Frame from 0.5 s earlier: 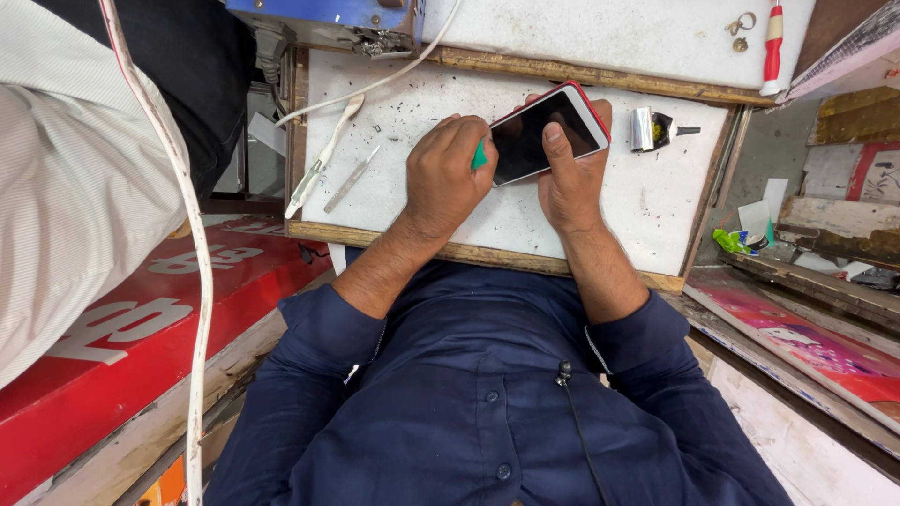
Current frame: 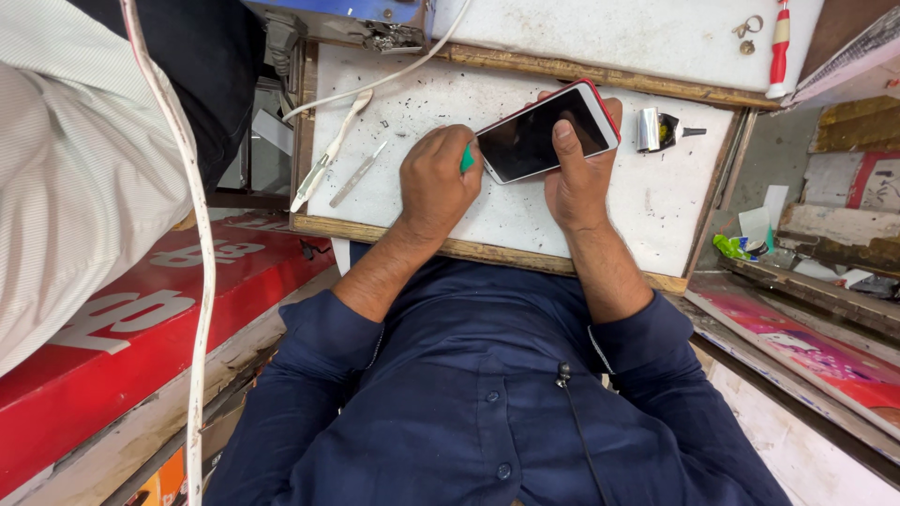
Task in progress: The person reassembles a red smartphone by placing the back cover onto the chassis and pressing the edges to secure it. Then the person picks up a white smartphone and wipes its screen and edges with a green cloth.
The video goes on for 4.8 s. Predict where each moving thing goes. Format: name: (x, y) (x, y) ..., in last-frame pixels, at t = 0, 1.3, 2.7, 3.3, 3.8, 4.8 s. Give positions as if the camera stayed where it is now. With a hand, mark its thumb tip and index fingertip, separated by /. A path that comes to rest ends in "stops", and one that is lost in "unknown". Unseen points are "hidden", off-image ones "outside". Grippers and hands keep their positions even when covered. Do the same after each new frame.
small green cloth: (465, 159) (440, 131) (434, 123) (468, 124) (498, 85) (504, 95)
left hand: (472, 146)/(469, 141) (441, 131)/(451, 98) (454, 131)/(454, 113) (482, 117)/(466, 121) (513, 82)/(514, 61) (515, 93)/(515, 72)
right hand: (560, 124)/(575, 110) (588, 91)/(573, 68) (558, 112)/(541, 80) (553, 110)/(560, 76) (546, 111)/(556, 78) (540, 119)/(555, 82)

